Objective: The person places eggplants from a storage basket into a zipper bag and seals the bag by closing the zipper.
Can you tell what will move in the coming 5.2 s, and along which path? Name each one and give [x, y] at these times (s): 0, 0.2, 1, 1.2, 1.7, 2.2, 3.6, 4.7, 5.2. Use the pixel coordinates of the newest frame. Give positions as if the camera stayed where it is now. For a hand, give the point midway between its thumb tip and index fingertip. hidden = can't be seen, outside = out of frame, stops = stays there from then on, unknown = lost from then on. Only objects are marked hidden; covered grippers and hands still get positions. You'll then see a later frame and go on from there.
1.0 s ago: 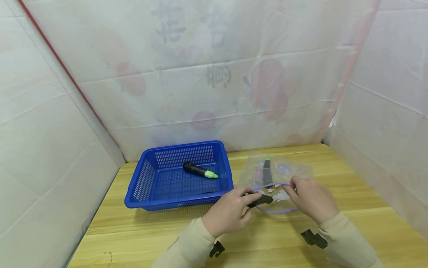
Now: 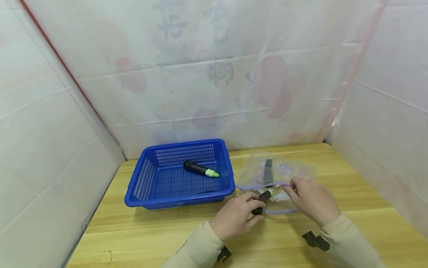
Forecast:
dark eggplant with green stem: [261, 201] [261, 200] [258, 197] [257, 195] [260, 194] [262, 191] [265, 180] [268, 175] [270, 173]
left hand: [272, 213] [270, 212] [269, 207] [269, 206] [273, 207] [272, 205] [276, 196] [277, 190] [277, 187]
right hand: [296, 193] [296, 194] [297, 194] [296, 194] [295, 195] [294, 195] [287, 197] stops

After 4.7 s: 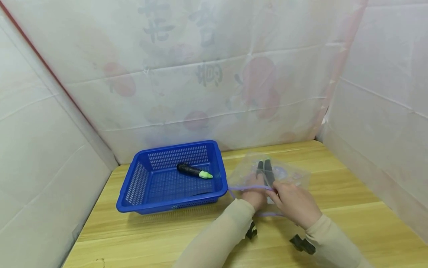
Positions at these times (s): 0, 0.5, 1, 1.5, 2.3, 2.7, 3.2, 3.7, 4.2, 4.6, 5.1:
left hand: [270, 189] [270, 185] [272, 186] [271, 188] [275, 198] [271, 196] [267, 192] [266, 196] [267, 201] [258, 197] [239, 184]

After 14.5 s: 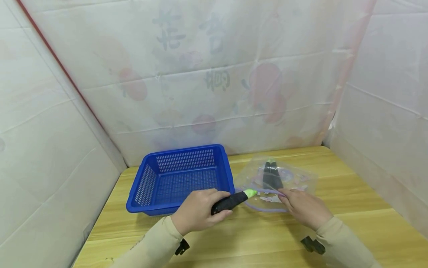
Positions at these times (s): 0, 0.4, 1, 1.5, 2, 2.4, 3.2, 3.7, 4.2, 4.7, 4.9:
dark eggplant with bright green stem: [233, 201] [247, 209] [257, 209] [263, 206] [268, 205] [269, 205] [260, 195] [253, 196] [260, 197] [263, 192] [264, 189]
left hand: [237, 206] [252, 215] [263, 215] [268, 210] [268, 208] [267, 209] [260, 204] [261, 202] [267, 204] [271, 204] [273, 199]

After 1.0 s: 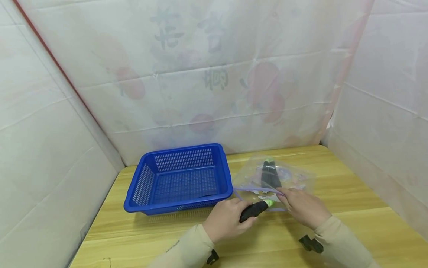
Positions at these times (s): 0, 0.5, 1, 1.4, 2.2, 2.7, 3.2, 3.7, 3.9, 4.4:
dark eggplant with bright green stem: [255, 208] [261, 206] [266, 204] [267, 204] [258, 194] [252, 195] [258, 196] [261, 191] [262, 188] [262, 181]
left hand: [261, 214] [266, 209] [266, 207] [265, 208] [258, 203] [259, 201] [266, 203] [269, 203] [271, 198] [272, 192]

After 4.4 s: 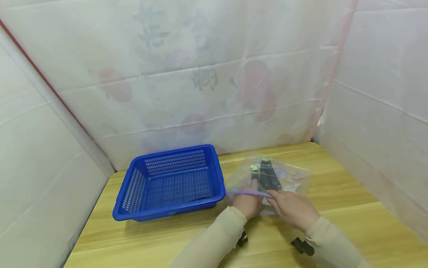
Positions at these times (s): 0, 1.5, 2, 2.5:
left hand: [266, 191] [263, 189] [266, 207] [264, 209]

